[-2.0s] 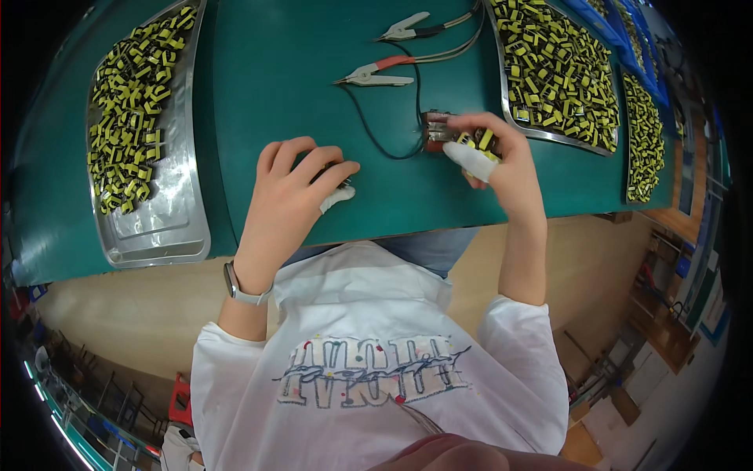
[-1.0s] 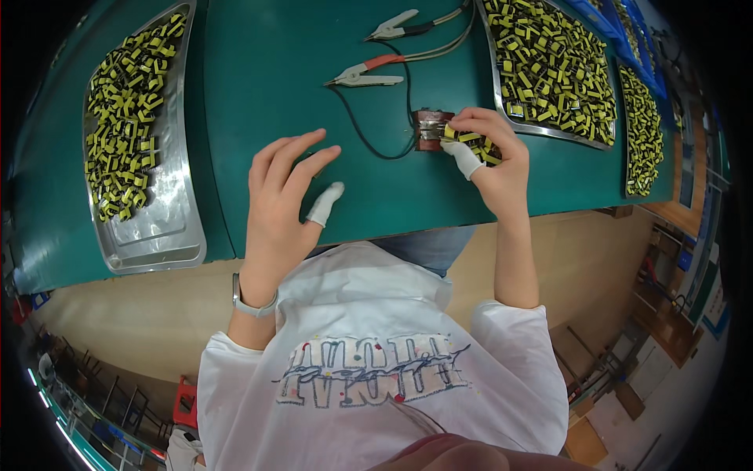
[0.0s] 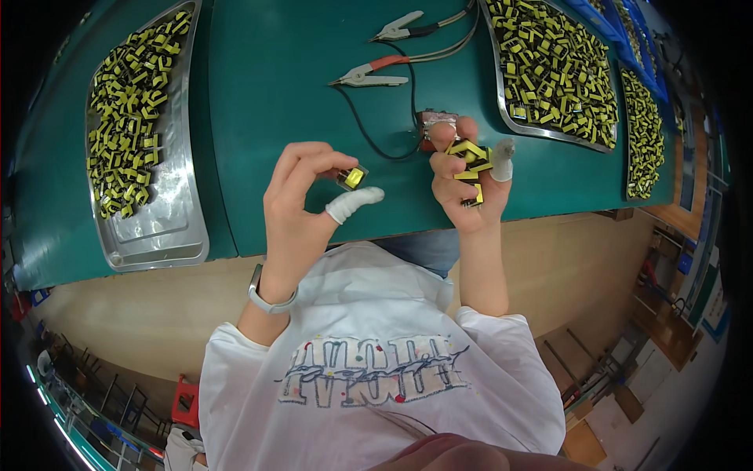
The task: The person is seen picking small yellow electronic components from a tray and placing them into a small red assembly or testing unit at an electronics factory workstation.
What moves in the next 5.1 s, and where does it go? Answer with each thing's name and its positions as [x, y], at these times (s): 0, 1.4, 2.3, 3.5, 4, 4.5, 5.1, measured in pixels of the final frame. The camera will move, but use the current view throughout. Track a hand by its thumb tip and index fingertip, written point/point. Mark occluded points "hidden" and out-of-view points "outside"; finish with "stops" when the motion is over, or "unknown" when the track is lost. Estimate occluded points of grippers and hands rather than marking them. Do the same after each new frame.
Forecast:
handful of yellow-black components: [469, 168] [414, 171] [492, 130] [422, 198] [606, 119] hidden hidden
small yellow-black transformer: [352, 178] [379, 179] [467, 129] hidden hidden hidden hidden
left hand: [370, 195]/[351, 161] [401, 191]/[374, 162] [357, 234]/[362, 222] [417, 243]/[447, 231] [239, 286]/[247, 267] [176, 243]/[158, 220] [176, 184]/[125, 155]
right hand: [507, 140]/[470, 122] [389, 164]/[377, 162] [461, 114]/[462, 119] [442, 169]/[425, 165] [601, 99]/[602, 96] [587, 73]/[594, 69] [195, 119]/[141, 79]

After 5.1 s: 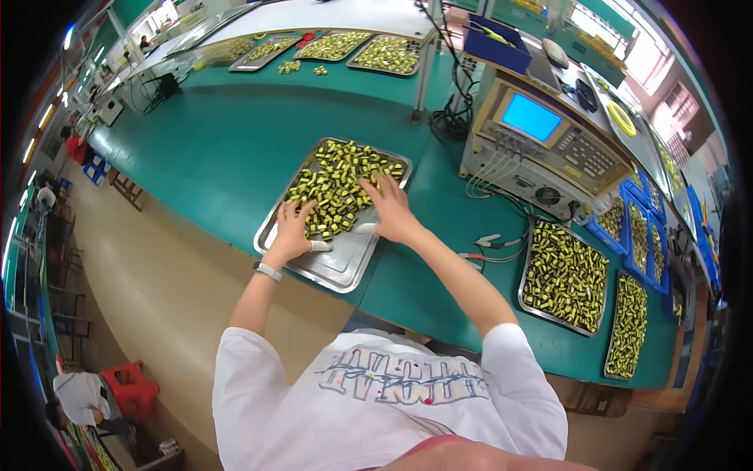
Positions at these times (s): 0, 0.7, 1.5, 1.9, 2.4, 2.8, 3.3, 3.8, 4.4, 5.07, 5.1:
pile of yellow-black components: hidden [333, 218] [337, 227] [337, 226] [342, 240] [346, 241] [343, 243] [343, 249] [359, 236] [400, 245] [399, 243]
left hand: [328, 247]/[315, 203] [312, 240]/[326, 227] [312, 238]/[331, 221] [317, 239]/[333, 224] [323, 252]/[343, 236] [325, 262]/[338, 232] [341, 261]/[336, 221] [331, 274]/[338, 238] [335, 269]/[343, 232] [344, 255]/[359, 230] [344, 254]/[358, 230]
right hand: [372, 225]/[365, 181] [352, 236]/[327, 199] [346, 251]/[336, 209] [356, 242]/[336, 208] [352, 257]/[345, 222] [367, 251]/[344, 224] [365, 255]/[341, 224] [364, 259]/[346, 235] [370, 253]/[357, 225] [393, 257]/[405, 231] [391, 255]/[404, 227]

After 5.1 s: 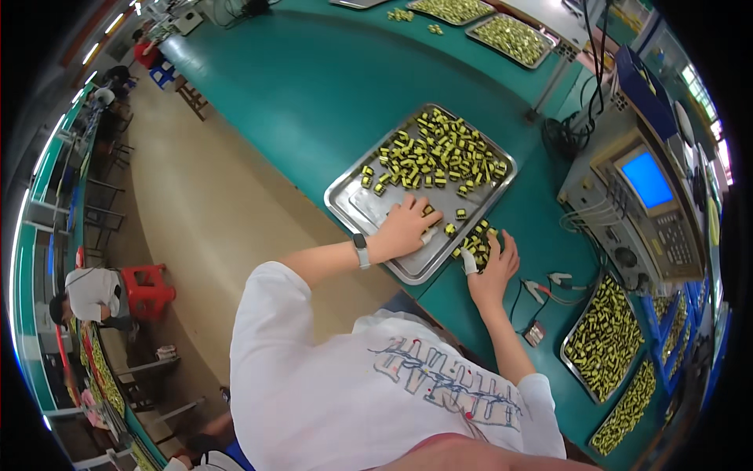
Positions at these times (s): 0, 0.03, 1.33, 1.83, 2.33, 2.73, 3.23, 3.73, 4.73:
pile of yellow-black components: [475, 244] [475, 242] [466, 237] [469, 251] [483, 270] [482, 276] stops
small cluster of yellow-black components: hidden hidden [428, 232] [428, 232] [428, 232] [428, 232] [410, 224] [422, 209] [510, 346]
left hand: [415, 233]/[439, 213] [415, 232]/[438, 213] [411, 200]/[419, 193] [468, 290]/[470, 269] [490, 295]/[487, 252] [481, 305]/[491, 265] [400, 237]/[397, 204] [400, 224]/[418, 194] [521, 335]/[527, 332]
right hand: [465, 255]/[486, 233] [463, 252]/[487, 229] [458, 252]/[473, 221] [464, 257]/[472, 231] [492, 248]/[492, 225] [486, 282]/[480, 251] [493, 283]/[499, 264] [508, 323]/[513, 311] [518, 341]/[530, 329]

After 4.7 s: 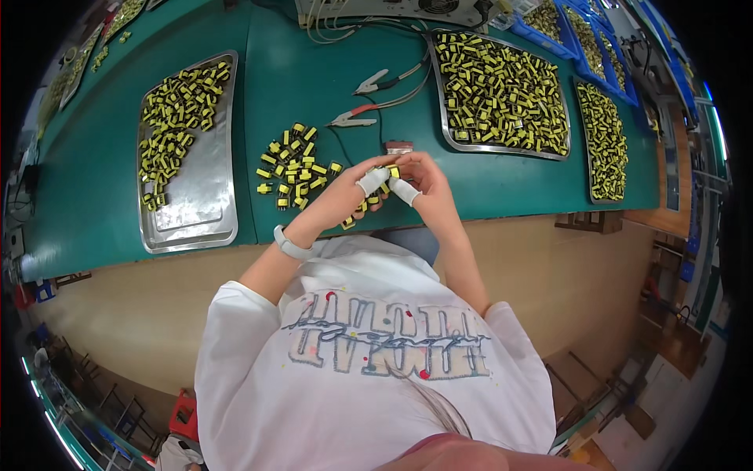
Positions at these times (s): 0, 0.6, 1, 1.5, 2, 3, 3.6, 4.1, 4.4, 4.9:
small cluster of yellow-black components: [367, 203] [365, 181] [368, 189] hidden hidden hidden hidden hidden hidden hidden
small yellow-black transformer: [393, 172] [421, 156] [417, 159] hidden hidden hidden hidden hidden hidden hidden
small yellow-black transformer: hidden hidden [378, 197] [391, 194] [415, 161] [413, 160] hidden hidden hidden hidden
small yellow-black transformer: hidden hidden hidden hidden [367, 199] [380, 181] [383, 177] [412, 157] [416, 164] hidden
small yellow-black transformer: hidden hidden hidden [368, 172] [368, 172] [368, 172] [368, 172] [373, 170] [381, 175] [411, 159]
left hand: [384, 176]/[396, 165] [371, 200]/[387, 179] [359, 201]/[377, 184] [385, 203]/[381, 182] [358, 206]/[366, 190] [384, 193]/[379, 174] [386, 190]/[382, 162] [367, 187]/[376, 162] [380, 186]/[379, 166] [358, 207]/[371, 178]
right hand: [394, 182]/[394, 160] [422, 163]/[419, 146] [417, 167]/[416, 152] [400, 181]/[390, 179] [415, 157]/[415, 152] [412, 154]/[412, 154] [404, 160]/[399, 161] [412, 151]/[415, 151] [414, 155]/[410, 155] [408, 171]/[409, 157]

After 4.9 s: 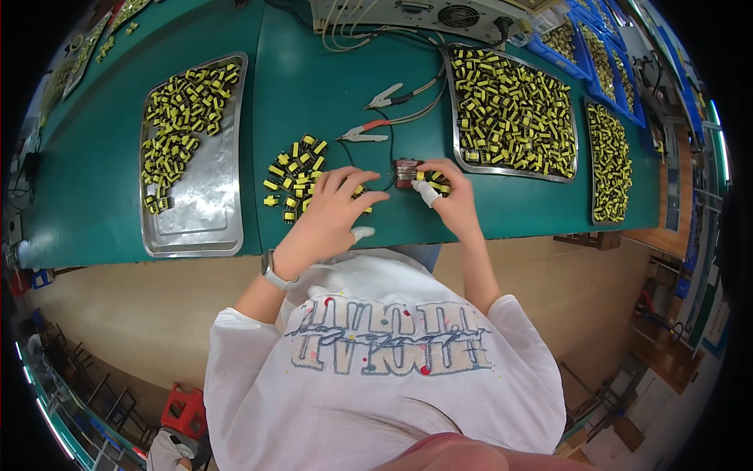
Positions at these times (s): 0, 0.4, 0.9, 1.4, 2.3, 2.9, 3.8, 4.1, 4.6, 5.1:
small yellow-black transformer: [367, 210] [372, 206] [394, 202] [418, 171] hidden hidden hidden hidden hidden hidden
small yellow-black transformer: hidden hidden hidden hidden [372, 200] [376, 210] [420, 183] [429, 172] [418, 187] hidden
small yellow-black transformer: hidden hidden hidden hidden hidden [359, 198] [377, 204] [379, 207] [385, 209] [428, 175]
left hand: [364, 223]/[379, 195] [349, 214]/[370, 200] [392, 218]/[389, 190] [360, 210]/[360, 190] [347, 208]/[349, 180] [345, 216]/[357, 188] [364, 208]/[375, 193] [375, 217]/[378, 196] [373, 217]/[379, 201] [365, 221]/[371, 202]
right hand: [416, 187]/[418, 174] [421, 185]/[419, 171] [408, 191]/[403, 185] [419, 169]/[424, 171] [544, 112]/[543, 89] [389, 224]/[368, 207] [419, 198]/[415, 180] [430, 184]/[426, 166] [415, 193]/[407, 180] [422, 169]/[424, 170]

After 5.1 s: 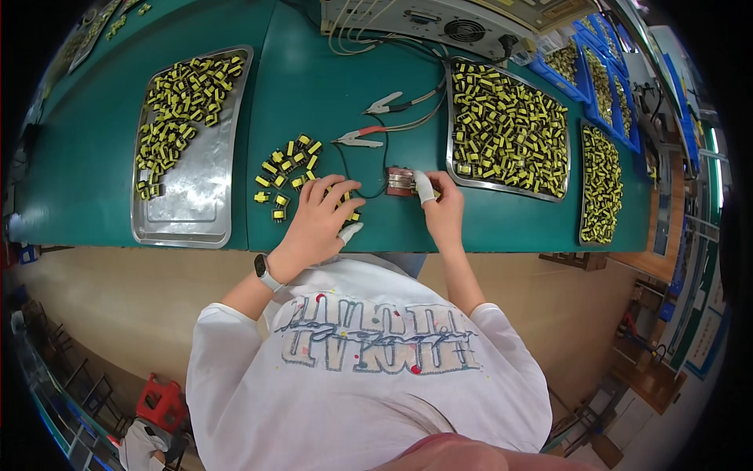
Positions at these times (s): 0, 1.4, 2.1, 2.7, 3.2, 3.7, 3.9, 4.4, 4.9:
handful of yellow-black components: hidden [420, 188] [409, 200] [441, 185] hidden hidden hidden hidden hidden
left hand: [354, 225]/[362, 206] [352, 206]/[353, 180] [367, 232]/[372, 201] [349, 221]/[354, 198] [347, 220]/[354, 198] [348, 219]/[351, 200] [349, 218]/[351, 198] [348, 219]/[351, 199] [353, 216]/[356, 196]
right hand: [414, 179]/[417, 180] [423, 195]/[415, 175] [393, 203]/[391, 192] [434, 184]/[435, 167] [533, 138]/[533, 115] [499, 142]/[508, 133] [531, 182]/[550, 160] [603, 315]/[636, 317] [570, 390]/[619, 388]

